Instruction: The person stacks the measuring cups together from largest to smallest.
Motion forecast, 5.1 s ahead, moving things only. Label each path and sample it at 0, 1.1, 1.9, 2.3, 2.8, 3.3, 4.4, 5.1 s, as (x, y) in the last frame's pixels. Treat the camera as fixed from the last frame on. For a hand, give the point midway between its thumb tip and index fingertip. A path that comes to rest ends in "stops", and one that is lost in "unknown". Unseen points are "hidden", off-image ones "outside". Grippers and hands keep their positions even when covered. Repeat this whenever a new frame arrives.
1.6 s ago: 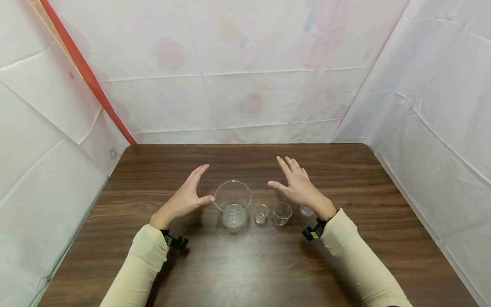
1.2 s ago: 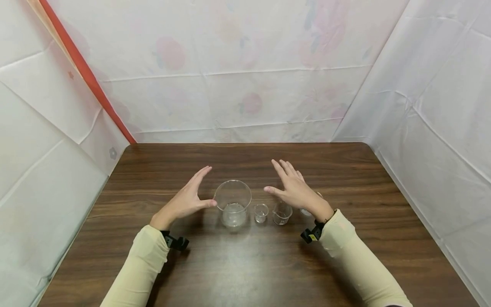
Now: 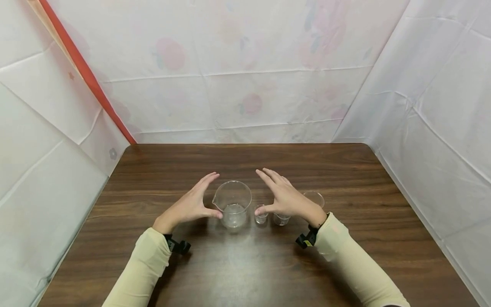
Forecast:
left hand: (213, 195) (218, 199) (218, 200) (220, 200) (222, 201) (223, 201) (222, 205) (223, 207)
right hand: (249, 192) (240, 195) (232, 200) (229, 199) (229, 197) (229, 198) (228, 201) (230, 202)

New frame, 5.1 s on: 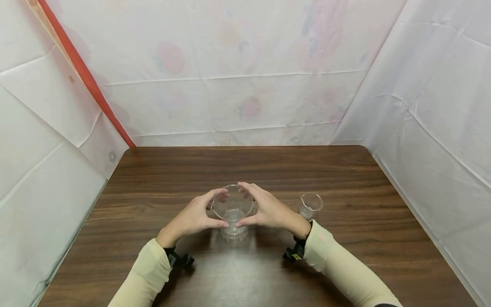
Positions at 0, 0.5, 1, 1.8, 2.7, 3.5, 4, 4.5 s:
large glass beaker: (232, 210) (234, 210) (239, 215) (249, 224) (259, 229) stops
left hand: (223, 209) (224, 208) (228, 213) (240, 224) (248, 229) stops
right hand: (230, 204) (232, 204) (237, 210) (247, 221) (257, 228) (258, 228) (259, 226) (265, 213)

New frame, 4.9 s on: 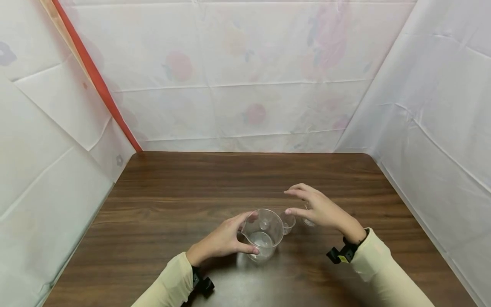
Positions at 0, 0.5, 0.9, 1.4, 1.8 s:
right hand: (278, 203) (291, 195) (298, 194) (302, 201) (303, 209)

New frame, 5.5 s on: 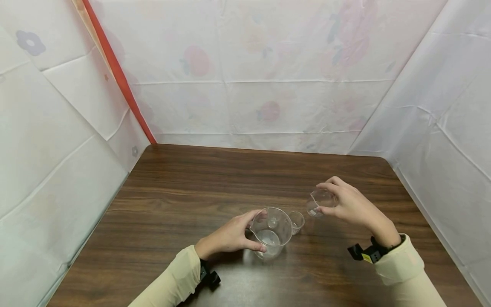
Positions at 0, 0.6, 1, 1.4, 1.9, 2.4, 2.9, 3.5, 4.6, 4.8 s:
medium glass beaker: (321, 202) (318, 200) (314, 199) (309, 199) (303, 199) (293, 203) (287, 208) (281, 213) (270, 230) (268, 232)
right hand: (312, 199) (307, 196) (303, 195) (298, 196) (290, 195) (281, 200) (275, 204) (269, 212) (259, 229) (258, 231)

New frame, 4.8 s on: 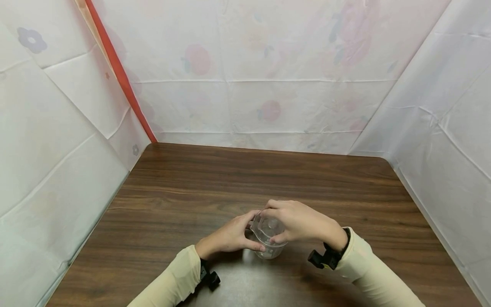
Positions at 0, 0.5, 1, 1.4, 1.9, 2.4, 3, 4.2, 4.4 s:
right hand: (259, 230) (261, 236) (259, 238) (261, 239) (260, 237) (260, 238) (254, 235) (266, 210) (269, 207)

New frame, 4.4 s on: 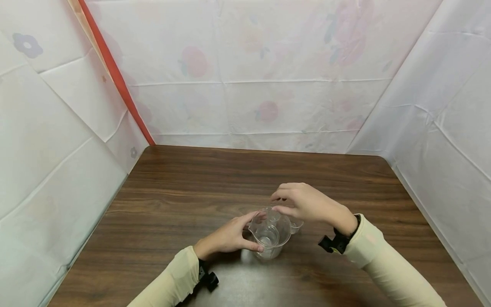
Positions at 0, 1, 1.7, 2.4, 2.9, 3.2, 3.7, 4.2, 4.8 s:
right hand: (266, 207) (279, 203) (285, 204) (285, 211) (285, 218) (284, 221) stops

